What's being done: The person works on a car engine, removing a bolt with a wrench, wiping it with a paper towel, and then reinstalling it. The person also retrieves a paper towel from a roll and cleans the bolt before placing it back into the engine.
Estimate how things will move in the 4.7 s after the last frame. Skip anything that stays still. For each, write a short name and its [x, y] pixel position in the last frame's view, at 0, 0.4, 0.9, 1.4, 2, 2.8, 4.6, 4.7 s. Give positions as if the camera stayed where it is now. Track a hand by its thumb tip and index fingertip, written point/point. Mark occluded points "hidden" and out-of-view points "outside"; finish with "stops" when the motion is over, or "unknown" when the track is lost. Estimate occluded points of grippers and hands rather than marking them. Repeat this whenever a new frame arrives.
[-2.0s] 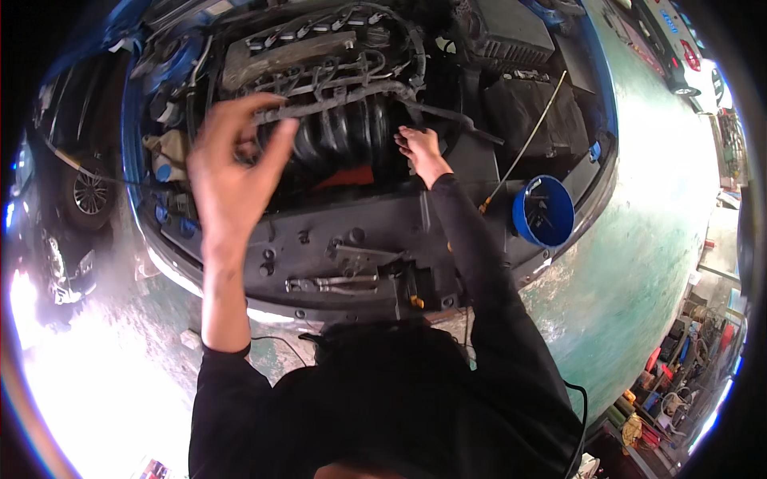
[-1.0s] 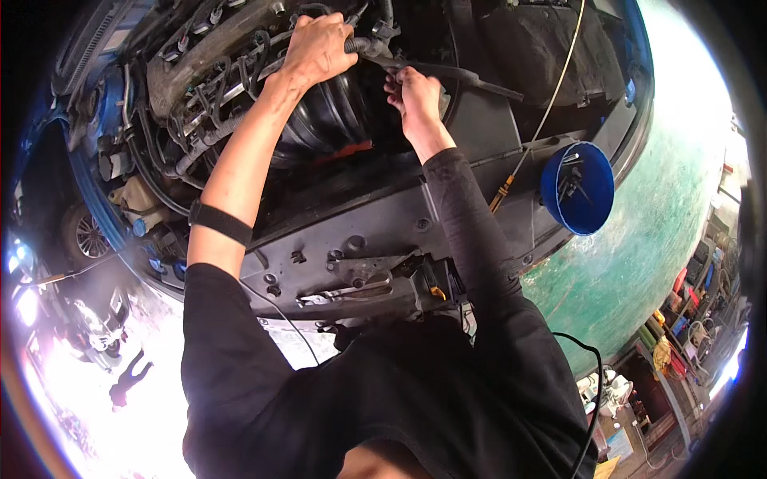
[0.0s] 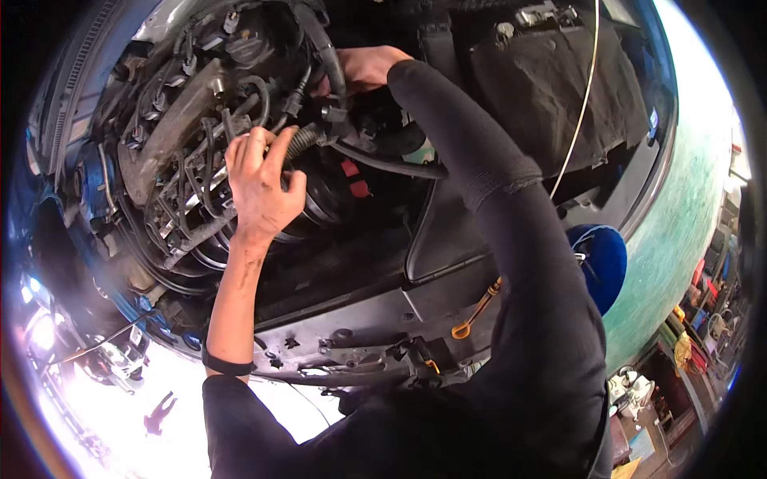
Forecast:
left hand: [290, 169]/[291, 129] [321, 262]/[318, 246] [335, 270]/[326, 264] [329, 270]/[325, 267] [314, 258]/[311, 254] [323, 276]/[318, 273] [332, 136]/[338, 132] [332, 136]/[338, 131]
right hand: [332, 92]/[322, 86] [342, 82]/[332, 85] [353, 90]/[342, 77] [360, 99]/[357, 96] [339, 84]/[340, 85] [342, 91]/[344, 94] [323, 98]/[325, 102] [324, 98]/[325, 102]

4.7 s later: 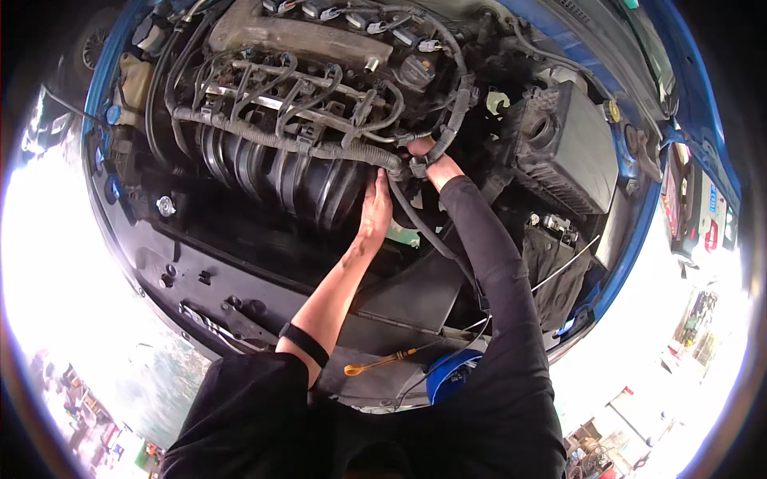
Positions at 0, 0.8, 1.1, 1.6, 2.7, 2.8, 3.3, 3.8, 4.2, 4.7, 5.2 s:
left hand: [380, 171]/[378, 168] [391, 150]/[402, 153] [389, 151]/[396, 160] [389, 150]/[397, 154] [393, 152]/[401, 155] [393, 153]/[400, 154] [389, 161]/[391, 161] [385, 145]/[401, 150] [386, 148]/[398, 153] [392, 159]/[402, 156] [392, 149]/[402, 154]

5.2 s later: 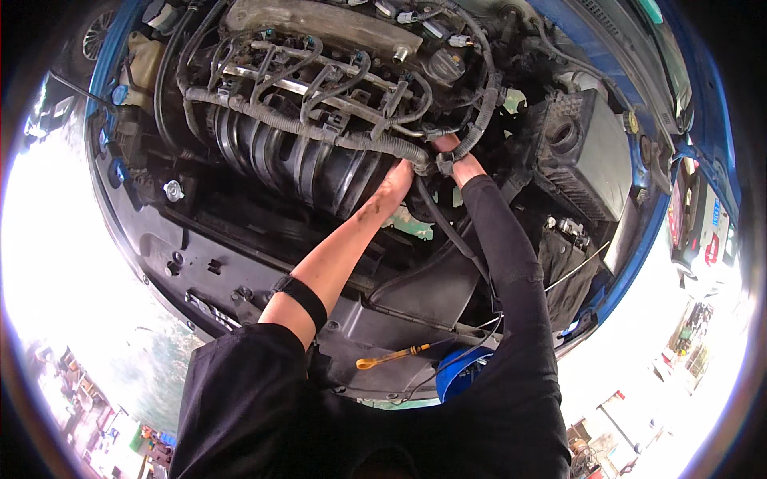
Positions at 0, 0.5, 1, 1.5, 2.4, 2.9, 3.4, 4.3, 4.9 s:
left hand: [411, 141]/[420, 146] [410, 153]/[418, 153] [410, 157]/[417, 156] [411, 150]/[420, 151] [410, 151]/[415, 156] [428, 155]/[436, 148] [426, 159]/[432, 150] [423, 153]/[427, 143] [418, 153]/[425, 142]
right hand: [418, 139]/[409, 121] [421, 138]/[412, 123] [421, 135]/[414, 123] [418, 135]/[411, 126] [419, 132]/[413, 121] [423, 132]/[418, 123] [417, 127]/[412, 120] [424, 129]/[419, 123] [435, 134]/[430, 129]

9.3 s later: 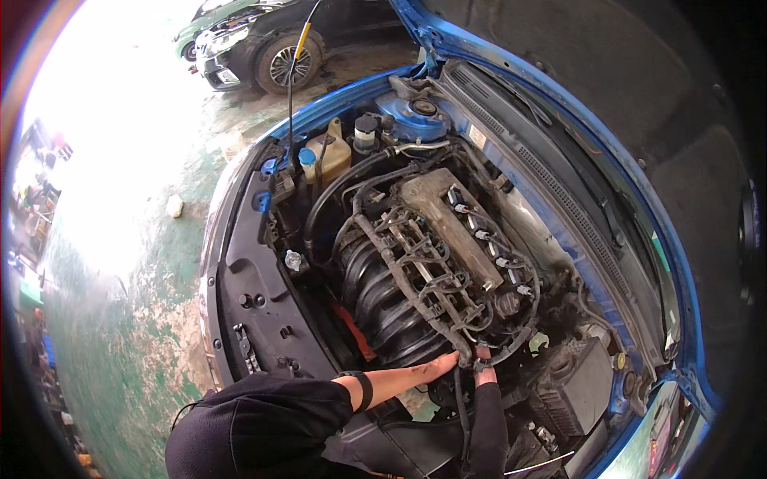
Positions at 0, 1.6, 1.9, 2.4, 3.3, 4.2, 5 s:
small dark wrench: hidden [401, 378] [313, 355] hidden hidden [320, 243] [241, 266]
left hand: [460, 355]/[459, 357] [406, 372]/[414, 375] [316, 355]/[305, 362] [278, 265]/[282, 273] [365, 257]/[369, 262] [322, 238]/[323, 242] [242, 248]/[249, 251]
right hand: [475, 353]/[471, 351] [470, 370]/[469, 366] [312, 375]/[326, 360] [290, 310]/[299, 307] [328, 349]/[334, 351] [316, 250]/[321, 246] [236, 256]/[246, 257]

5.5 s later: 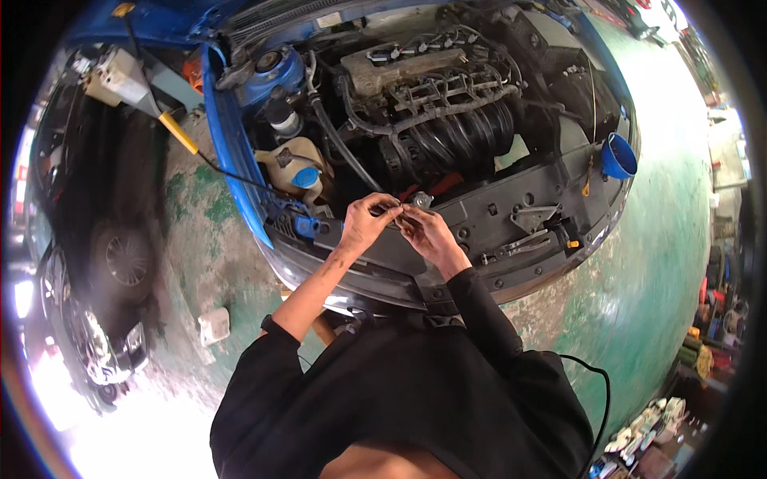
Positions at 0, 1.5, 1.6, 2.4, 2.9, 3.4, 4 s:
small dark wrench: [393, 212] hidden hidden [604, 162] hidden hidden hidden
left hand: [399, 209]/[396, 203] [410, 373]/[409, 374] [413, 368]/[414, 367] [480, 348]/[482, 345] [499, 332]/[499, 331] [510, 347]/[509, 344] [513, 368]/[511, 364]
right hand: [411, 207]/[404, 208] [593, 270]/[590, 271] [607, 244]/[604, 247] [612, 161]/[608, 158] [609, 167]/[607, 166] [598, 153]/[594, 151] [570, 129]/[570, 127]

